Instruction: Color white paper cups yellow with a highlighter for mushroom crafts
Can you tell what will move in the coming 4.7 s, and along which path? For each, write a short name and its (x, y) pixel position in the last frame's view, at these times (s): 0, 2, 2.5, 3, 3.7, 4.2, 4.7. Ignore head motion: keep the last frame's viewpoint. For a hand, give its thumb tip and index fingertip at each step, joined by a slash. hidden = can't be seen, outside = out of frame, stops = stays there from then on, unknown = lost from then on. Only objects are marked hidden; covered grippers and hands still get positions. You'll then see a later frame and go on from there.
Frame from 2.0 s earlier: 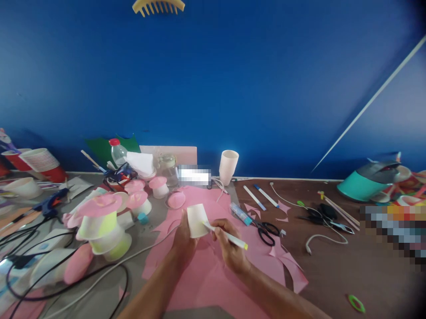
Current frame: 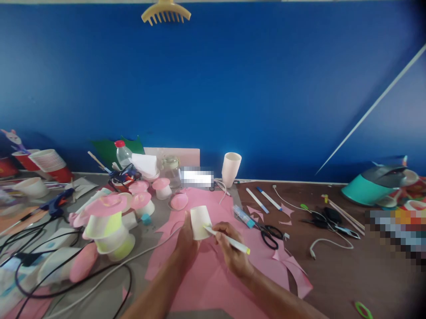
right hand: (219, 232)/(214, 233) (220, 231)/(215, 235) (223, 228)/(219, 235) (220, 228)/(217, 233) (223, 227)/(218, 233) stops

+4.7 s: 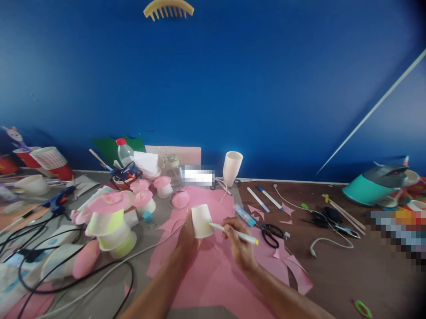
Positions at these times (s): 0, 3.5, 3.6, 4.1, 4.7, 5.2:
right hand: (226, 224)/(222, 230) (220, 230)/(216, 235) stops

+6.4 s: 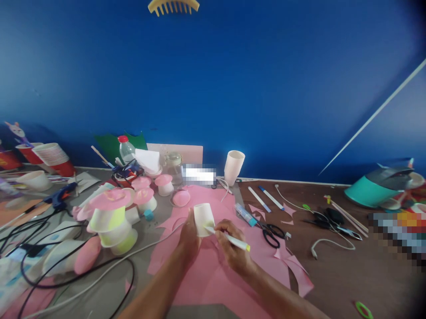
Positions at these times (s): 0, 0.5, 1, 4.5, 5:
white highlighter with yellow end: (228, 238) (232, 239) (231, 238) (237, 233) (238, 240)
right hand: (217, 231)/(214, 233) (222, 229)/(220, 238) (221, 229)/(217, 235) (229, 225)/(224, 217) (232, 230)/(219, 226)

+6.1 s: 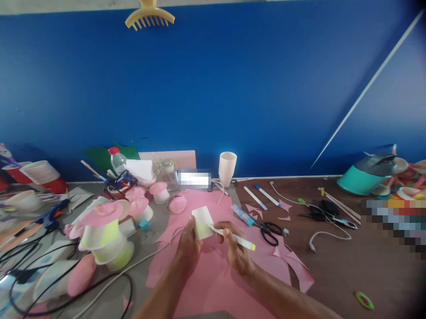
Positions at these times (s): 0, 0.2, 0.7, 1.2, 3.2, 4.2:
right hand: (226, 228)/(214, 229) (226, 228)/(214, 230) (226, 229)/(213, 231) (225, 230)/(213, 234) (220, 232)/(213, 240) (222, 228)/(217, 227)

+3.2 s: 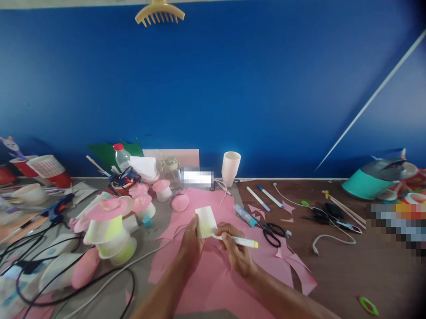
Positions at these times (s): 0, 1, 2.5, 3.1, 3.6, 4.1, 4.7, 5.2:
white highlighter with yellow end: (236, 240) (239, 237) (236, 219) (235, 219) (234, 221) stops
right hand: (223, 231)/(216, 238) (225, 227)/(220, 226) (226, 217)/(222, 225) (224, 217)/(223, 227) (222, 218)/(222, 229) (223, 218)/(223, 229) (223, 218)/(222, 228) (220, 221)/(221, 232)

